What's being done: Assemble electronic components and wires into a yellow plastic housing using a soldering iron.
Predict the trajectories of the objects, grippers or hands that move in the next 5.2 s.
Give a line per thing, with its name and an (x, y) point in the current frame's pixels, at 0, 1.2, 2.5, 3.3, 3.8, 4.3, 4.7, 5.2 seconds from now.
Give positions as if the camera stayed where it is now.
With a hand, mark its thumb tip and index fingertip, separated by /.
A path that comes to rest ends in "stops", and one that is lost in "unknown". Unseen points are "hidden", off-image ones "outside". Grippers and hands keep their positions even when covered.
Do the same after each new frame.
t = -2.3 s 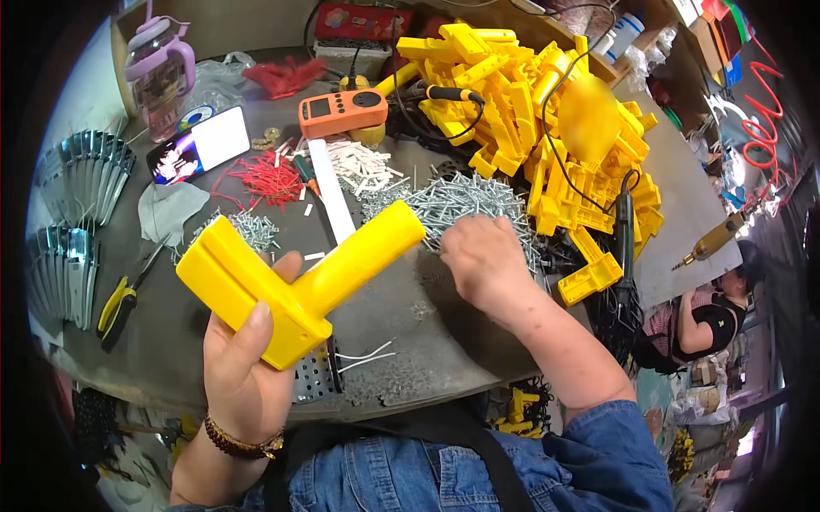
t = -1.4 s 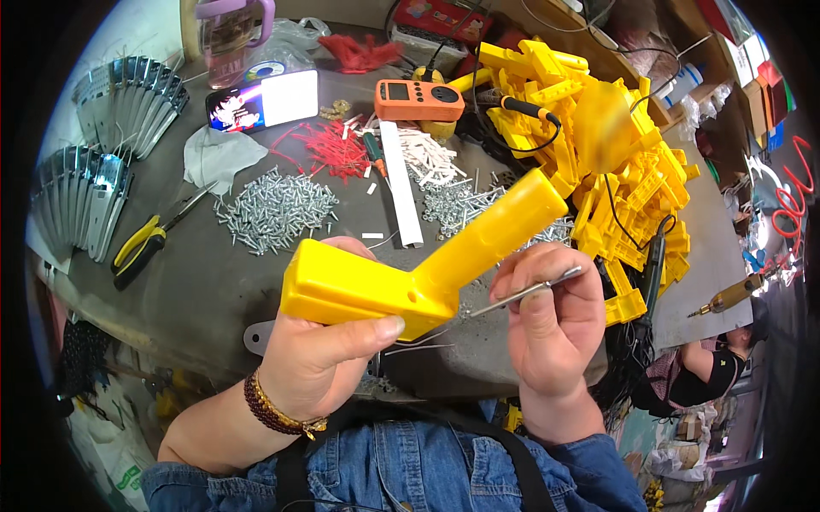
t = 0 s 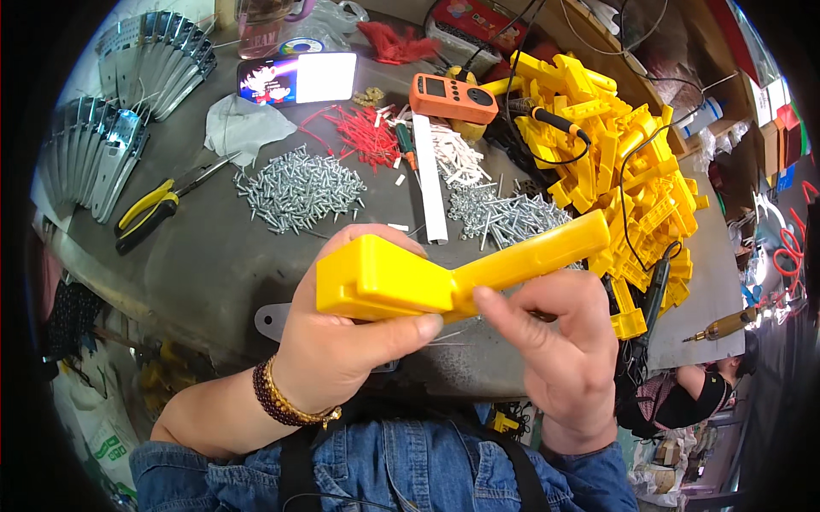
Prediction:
yellow T-shaped plastic housing: (439, 285) (454, 327) (474, 339) (477, 334) (447, 334) stops
perforated metal heating plate with white leads: (275, 324) (364, 345) (302, 322) (296, 320) (353, 333) (257, 319) (330, 326) (331, 322)
dark green electric screwdriver: (656, 292) (656, 292) (618, 374) (556, 368) (550, 363) (545, 360) (548, 364) (548, 367)
left hand: (427, 327)/(406, 249) (403, 379)/(415, 301) (452, 372)/(459, 320) (448, 356)/(461, 315) (457, 220)/(452, 218) (378, 340)/(385, 329) (366, 362)/(370, 354) (366, 365)/(373, 355)
right hand: (505, 342)/(484, 299) (485, 365)/(479, 325) (669, 373)/(666, 338) (610, 375)/(599, 327) (599, 382)/(594, 329) (594, 377)/(591, 324) (598, 378)/(593, 331) (598, 384)/(594, 340)

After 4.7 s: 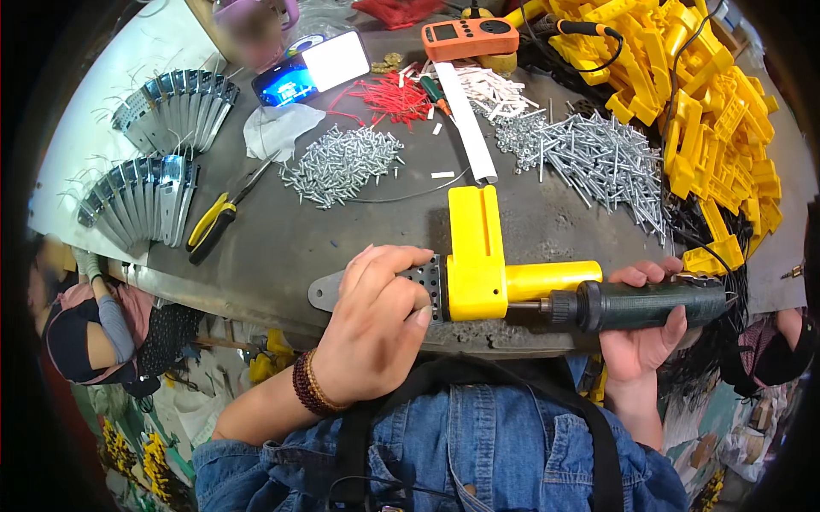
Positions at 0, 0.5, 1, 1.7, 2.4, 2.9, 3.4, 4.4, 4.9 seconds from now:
perforated metal heating plate with white leads: (397, 287) (395, 282) (404, 273) (406, 275) (404, 298) (403, 305) (373, 293) (425, 304) (425, 305)
dark green electric screwdriver: (634, 306) (633, 308) (633, 312) (633, 321) (676, 313) (652, 261) (652, 260) (635, 259) (629, 260)
left hand: (418, 315)/(419, 306) (421, 319)/(421, 306) (428, 324)/(423, 310) (430, 320)/(420, 314) (424, 274)/(414, 244) (446, 269)/(434, 256) (479, 128)/(468, 123) (419, 276)/(414, 266) (423, 278)/(418, 265)
right hand: (684, 321)/(677, 260) (683, 329)/(679, 271) (684, 344)/(682, 290) (680, 368)/(691, 299) (739, 363)/(735, 300) (715, 282)/(692, 219) (708, 288)/(689, 213) (708, 275)/(691, 217) (707, 275)/(690, 219)

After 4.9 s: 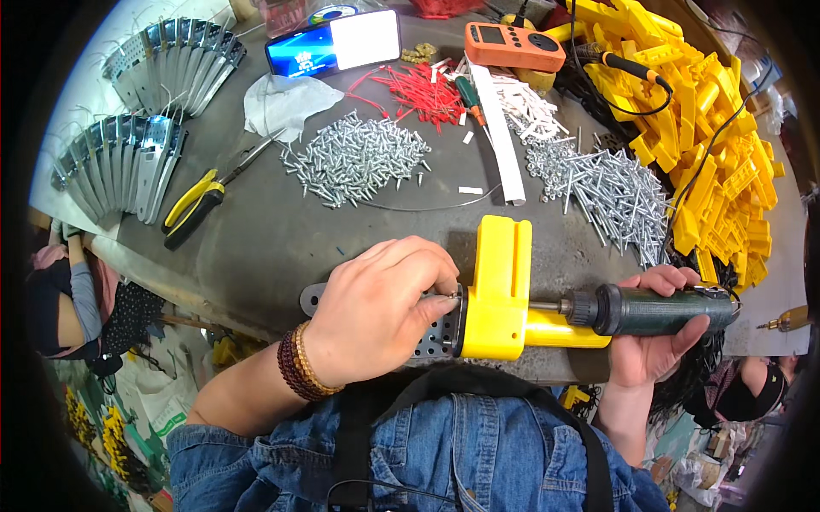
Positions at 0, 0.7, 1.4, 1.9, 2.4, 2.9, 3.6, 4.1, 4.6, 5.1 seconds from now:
perforated metal heating plate with white leads: (433, 328) (435, 333) (416, 314) (416, 314) (416, 314) (416, 314) (416, 314) (442, 306) (438, 285) (384, 273)
dark green electric screwdriver: (644, 311) (642, 311) (751, 275) (737, 280) (733, 299) stops
white paper strip of green stickers: (498, 133) (498, 133) (498, 133) (494, 124) (688, 158) (452, 211) (429, 271) (384, 83) stops
round green sticker: hidden hidden hidden hidden hidden (507, 205) (546, 319) hidden hidden hidden
left hand: (439, 303)/(437, 290) (438, 302)/(441, 295) (338, 214)/(332, 185) (512, 157)/(482, 119) (607, 344)/(637, 303) (528, 236)/(521, 240) (524, 328)/(528, 339) (462, 345)/(472, 259) (460, 329)/(466, 252) (402, 151)/(397, 128)
right hand: (706, 331)/(698, 277) (696, 344)/(698, 283) (747, 288)/(754, 284) (728, 291)/(736, 281) (624, 305)/(609, 223) (588, 319)/(589, 285) (557, 331)/(572, 320) (520, 410)/(531, 405) (498, 391)/(500, 385) (578, 319)/(597, 298)

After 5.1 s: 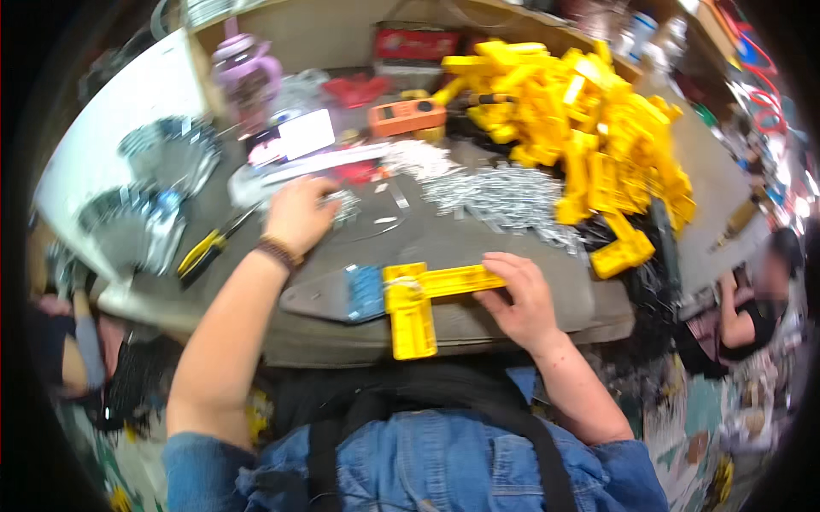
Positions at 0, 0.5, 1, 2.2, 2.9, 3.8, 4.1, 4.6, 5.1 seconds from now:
yellow plastic housing shell: (623, 251) (613, 249) (588, 173) (550, 181) stops
black power cord: hidden hidden hidden hidden hidden (553, 269) (572, 263) (580, 273) (581, 274)
left hand: (336, 207)/(331, 193) (373, 316)/(379, 289) (372, 317)/(374, 295) (358, 328)/(359, 312) (363, 334)/(369, 316) (459, 323)/(455, 316) (459, 331)/(448, 315) (403, 175)/(401, 171) (415, 179)/(406, 174)
right hand: (489, 290)/(491, 265) (618, 266)/(630, 241) (598, 194)/(605, 182) (624, 256)/(639, 258) (651, 197)/(657, 191) (587, 251)/(608, 237) (484, 320)/(485, 310) (466, 354)/(472, 347) (468, 354)/(473, 346)

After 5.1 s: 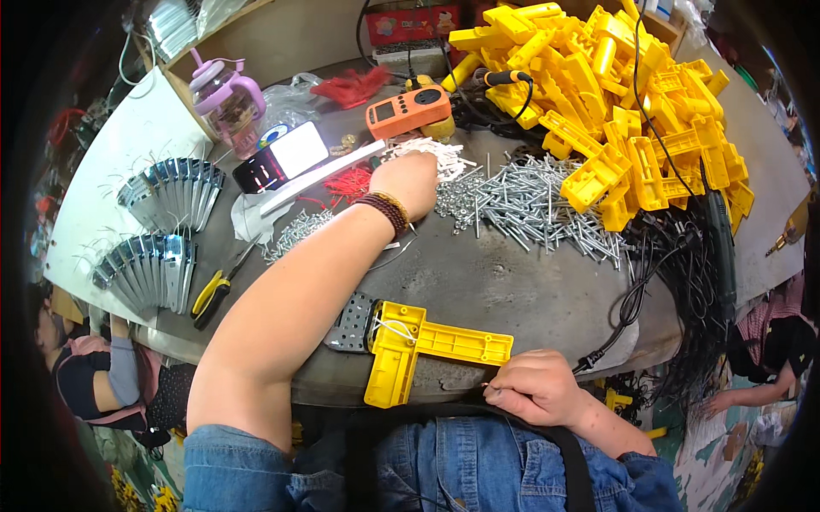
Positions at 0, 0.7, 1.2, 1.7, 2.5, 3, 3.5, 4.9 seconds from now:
black power cord: (629, 308) (619, 320) (624, 338) (638, 364) (640, 363) (639, 357) (642, 355) (615, 336)
small white insulating sleeves: hidden (401, 307) (464, 398) (451, 409) (462, 418) (459, 424) (466, 430) (479, 371)
left hand: (433, 181)/(423, 175) (390, 321)/(398, 304) (466, 406)/(471, 387) (431, 413)/(451, 395) (451, 418)/(454, 405) (442, 416)/(454, 405) (446, 429)/(460, 411) (425, 374)/(411, 359)
right hand: (486, 403)/(493, 392) (489, 374)/(482, 353) (482, 408)/(485, 393) (496, 423)/(495, 413) (483, 431)/(485, 423) (484, 435)/(477, 411) (483, 439)/(476, 420) (486, 379)/(484, 376)

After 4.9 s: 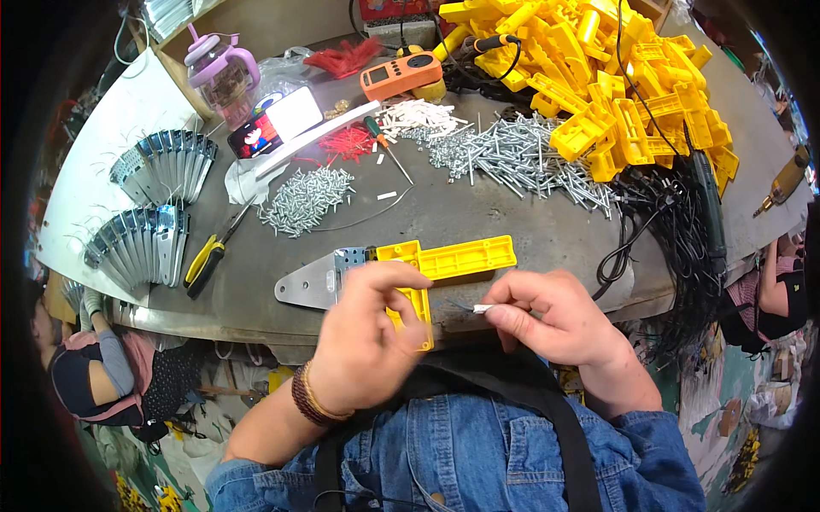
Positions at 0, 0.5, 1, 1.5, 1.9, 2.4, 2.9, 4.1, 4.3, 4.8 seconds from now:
yellow T-shaped plastic housing: (415, 265) (415, 265) (415, 265) (415, 265) (415, 265) (422, 290) (431, 285) stops
perforated metal heating plate with white leads: (323, 280) (323, 280) (323, 280) (323, 280) (323, 280) (295, 313) (304, 312) stops
black power cord: (614, 266) (601, 259) (600, 251) (606, 253) (606, 260) (597, 261) (593, 257) (560, 266) (553, 266) (552, 263)
small white insulating sleeves: (482, 308) (471, 302) (471, 308) (513, 277) (540, 269) (516, 281) hidden hidden hidden hidden
red indicator LED with red wires: hidden hidden hidden (452, 221) (487, 211) (454, 231) (440, 312) (452, 293) (445, 294) hidden
left hand: (428, 313)/(414, 296) (339, 254)/(333, 240) (310, 157)/(308, 153) (452, 252)/(443, 254) (392, 276)/(387, 248) (394, 281)/(393, 268) (401, 318)/(395, 322) (418, 308)/(416, 300) stops
right hand: (490, 315)/(487, 315) (465, 322)/(467, 315) (466, 318)/(456, 324) (470, 279)/(460, 271) (500, 278)/(489, 276) (475, 281)/(469, 276) (446, 321)/(441, 308) (450, 298)/(450, 293) stops

